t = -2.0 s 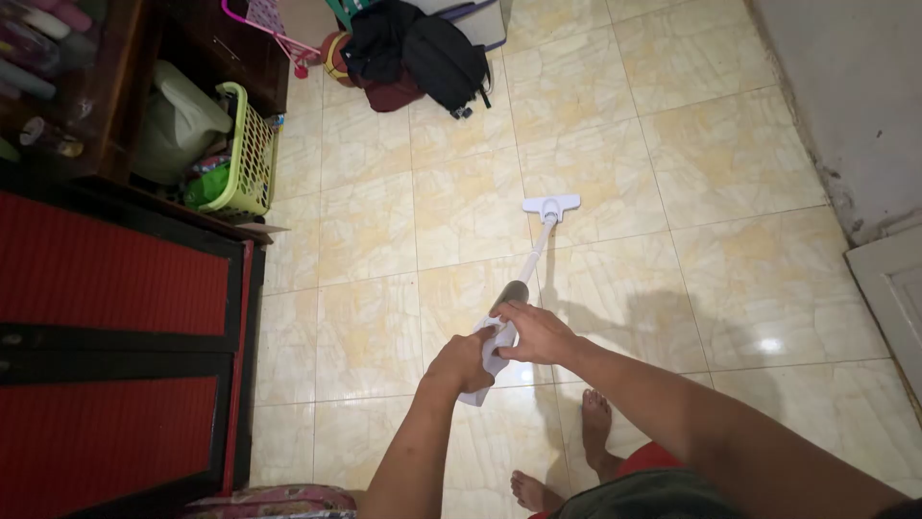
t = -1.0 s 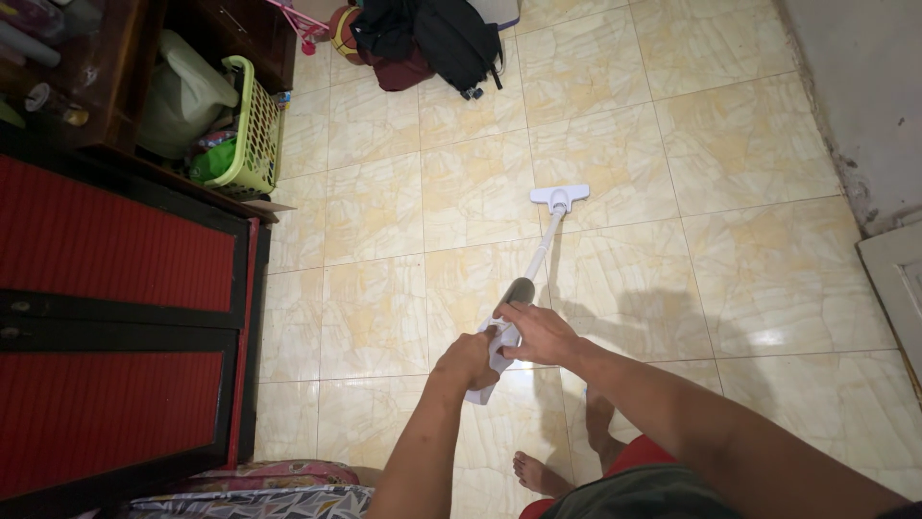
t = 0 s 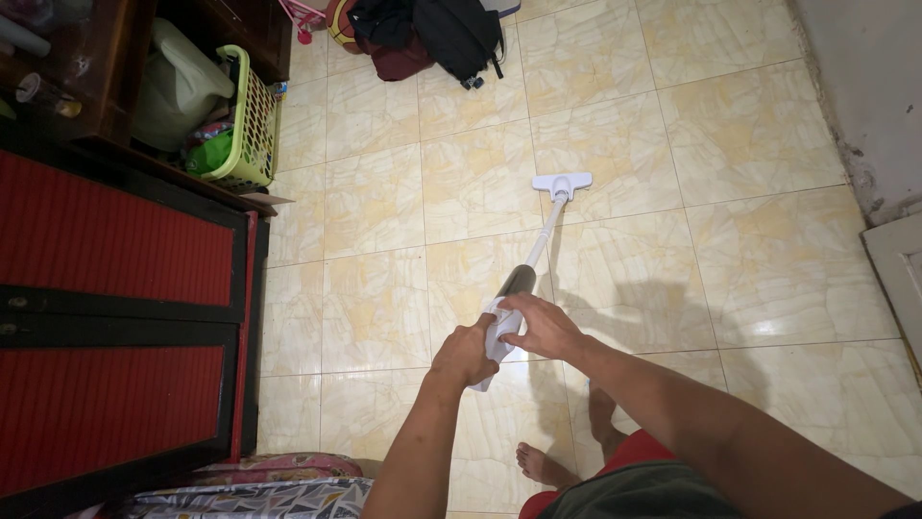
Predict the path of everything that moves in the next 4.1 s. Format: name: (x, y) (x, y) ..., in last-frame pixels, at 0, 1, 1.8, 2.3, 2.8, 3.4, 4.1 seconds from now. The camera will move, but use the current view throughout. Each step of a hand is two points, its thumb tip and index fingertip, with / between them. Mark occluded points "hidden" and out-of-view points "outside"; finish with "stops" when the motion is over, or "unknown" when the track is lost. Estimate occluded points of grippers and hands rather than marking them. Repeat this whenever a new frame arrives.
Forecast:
white stick vacuum cleaner: (523, 274) (526, 283) (525, 286) (512, 292) (499, 294) (503, 280) (492, 298)
left hand: (491, 368)/(492, 316) (487, 367)/(493, 321) (495, 359)/(485, 317) (481, 380)/(480, 333) (470, 378)/(470, 337) (473, 365)/(478, 319) (460, 383)/(465, 337)
right hand: (506, 339)/(501, 306) (506, 344)/(503, 304) (503, 344)/(500, 317) (496, 360)/(520, 308) (494, 346)/(507, 319) (499, 327)/(511, 306) (492, 337)/(491, 312)

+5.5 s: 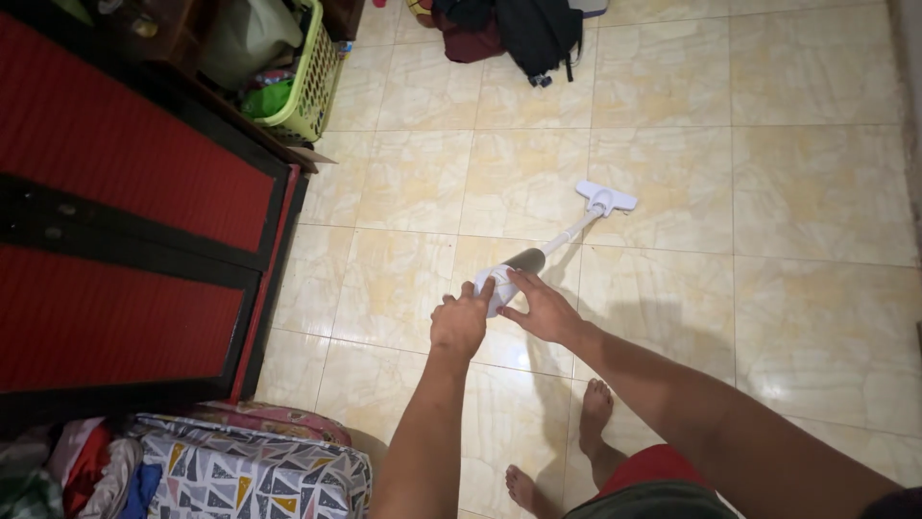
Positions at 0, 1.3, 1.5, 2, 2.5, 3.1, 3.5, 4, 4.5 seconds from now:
white stick vacuum cleaner: (532, 259) (476, 336) (504, 270) (524, 200) (488, 250) (391, 481) (380, 488) (397, 337) (382, 254)
left hand: (473, 316)/(487, 280) (447, 387)/(442, 362) (485, 315)/(479, 295) (509, 242)/(499, 221) (472, 288)/(466, 272) (370, 513)/(368, 486) (378, 516)/(371, 493) (401, 384)/(398, 359) (393, 312)/(386, 271)
right hand: (501, 313)/(510, 269) (458, 378)/(458, 340) (493, 311)/(486, 279) (509, 238)/(506, 213) (475, 286)/(470, 268) (375, 514)/(379, 471) (376, 514)/(375, 484) (393, 382)/(383, 358) (394, 298)/(394, 269)

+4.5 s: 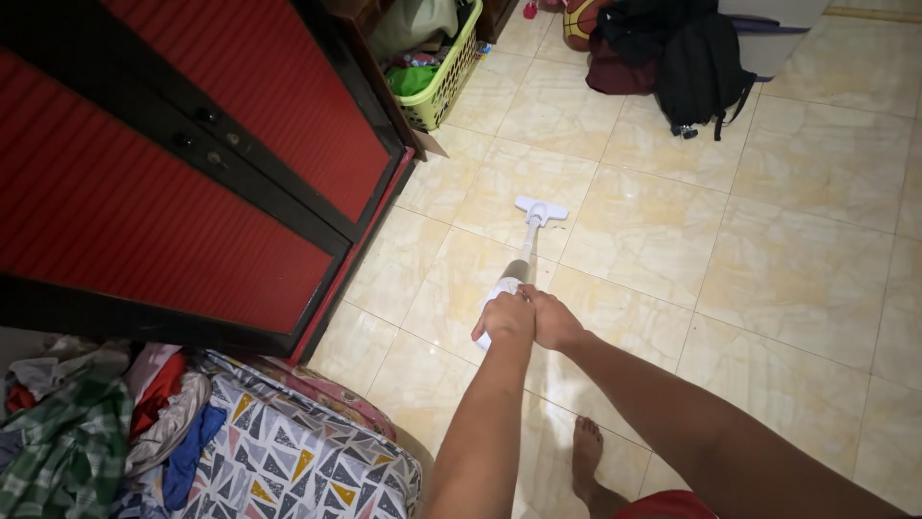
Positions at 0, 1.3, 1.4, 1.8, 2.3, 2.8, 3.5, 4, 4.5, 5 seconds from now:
white stick vacuum cleaner: (517, 270) (397, 432) (423, 394) (502, 319) (455, 316) (401, 423) outside outside (336, 447) (375, 518)
left hand: (516, 329)/(516, 287) (368, 454)/(384, 426) (394, 435)/(402, 416) (488, 371)/(481, 341) (461, 364)/(449, 341) (417, 470)/(406, 448) outside outside (378, 481)/(370, 457) outside
right hand: (520, 316)/(521, 287) (374, 457)/(394, 422) (397, 441)/(413, 409) (495, 370)/(497, 339) (457, 358)/(451, 336) (419, 472)/(405, 445) outside outside (369, 480)/(354, 448) outside

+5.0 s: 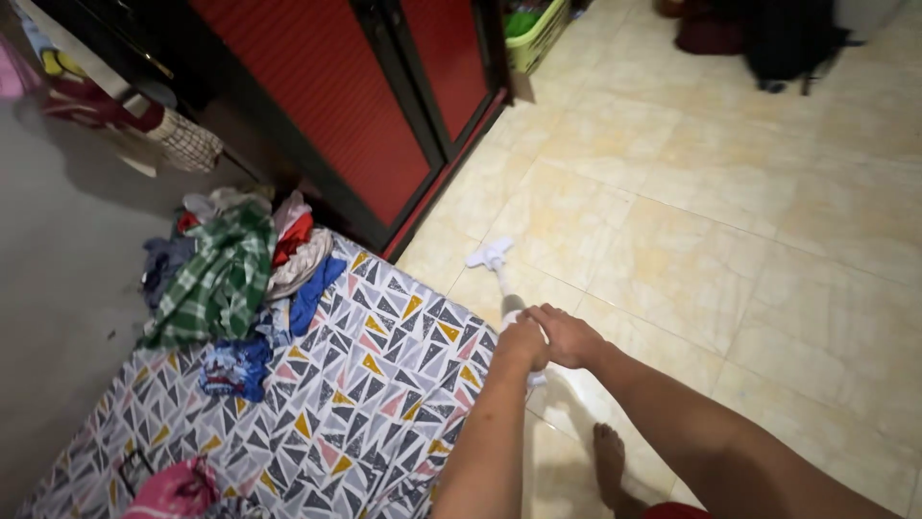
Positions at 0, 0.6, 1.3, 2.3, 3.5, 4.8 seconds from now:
white stick vacuum cleaner: (511, 304) (521, 509) (604, 372) (715, 436) (798, 450) outside
left hand: (540, 348)/(526, 318) outside (588, 434)/(589, 383) (680, 489)/(690, 452) (766, 497)/(767, 452) outside
right hand: (534, 355)/(527, 312) outside (599, 428)/(604, 392) (690, 488)/(706, 445) (766, 506)/(790, 472) outside

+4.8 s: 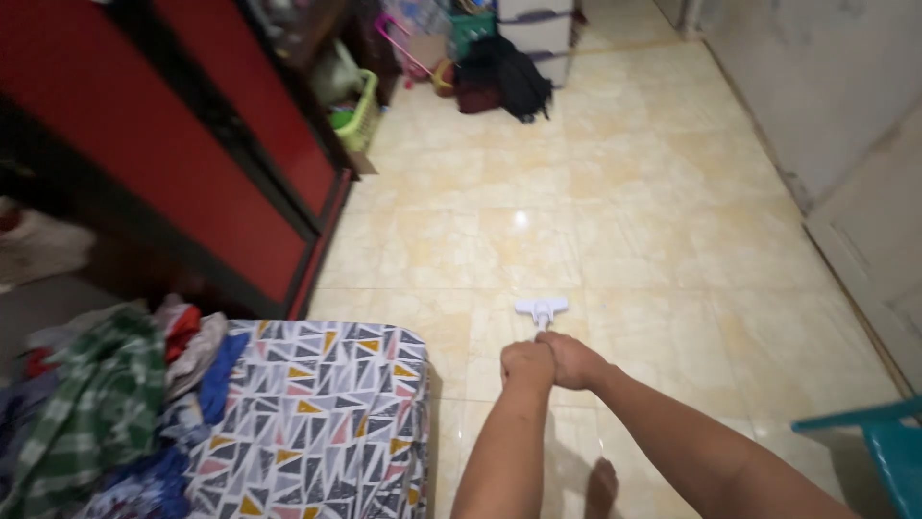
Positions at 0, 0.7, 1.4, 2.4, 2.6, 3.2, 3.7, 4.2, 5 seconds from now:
white stick vacuum cleaner: (542, 334) (529, 301) (530, 268) (494, 425) (479, 409) (452, 376) (482, 443) outside outside
left hand: (540, 370)/(535, 364) (561, 325)/(544, 311) (558, 290)/(541, 282) (511, 459)/(500, 437) (505, 427)/(493, 414) (483, 398)/(470, 390) (513, 487)/(493, 471) outside outside
right hand: (531, 370)/(532, 351) (542, 330)/(540, 314) (544, 288)/(538, 276) (507, 476)/(497, 439) (498, 454)/(487, 426) (480, 403)/(461, 383) (510, 485)/(489, 450) outside outside

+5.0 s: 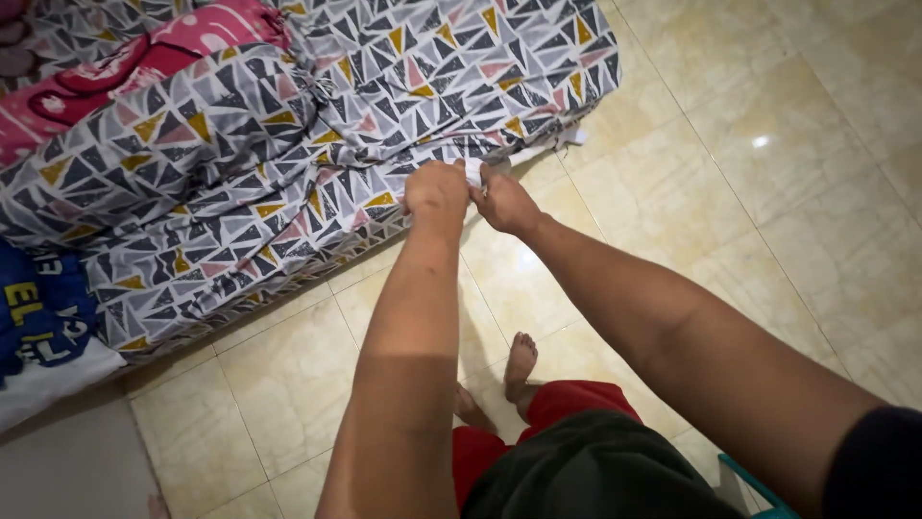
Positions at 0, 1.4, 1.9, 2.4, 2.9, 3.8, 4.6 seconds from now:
white stick vacuum cleaner: (494, 169) (409, 226) (461, 219) (307, 313) (317, 267) (229, 343) (300, 341)
left hand: (458, 190)/(454, 172) (365, 245)/(372, 226) (421, 234)/(424, 221) (252, 336)/(254, 313) (257, 292)/(261, 266) (166, 362)/(175, 342) (252, 346)/(264, 330)
right hand: (472, 190)/(480, 175) (378, 248)/(398, 227) (431, 235)/(455, 214) (267, 337)/(293, 314) (286, 274)/(312, 260) (178, 360)/(222, 346) (252, 366)/(288, 356)

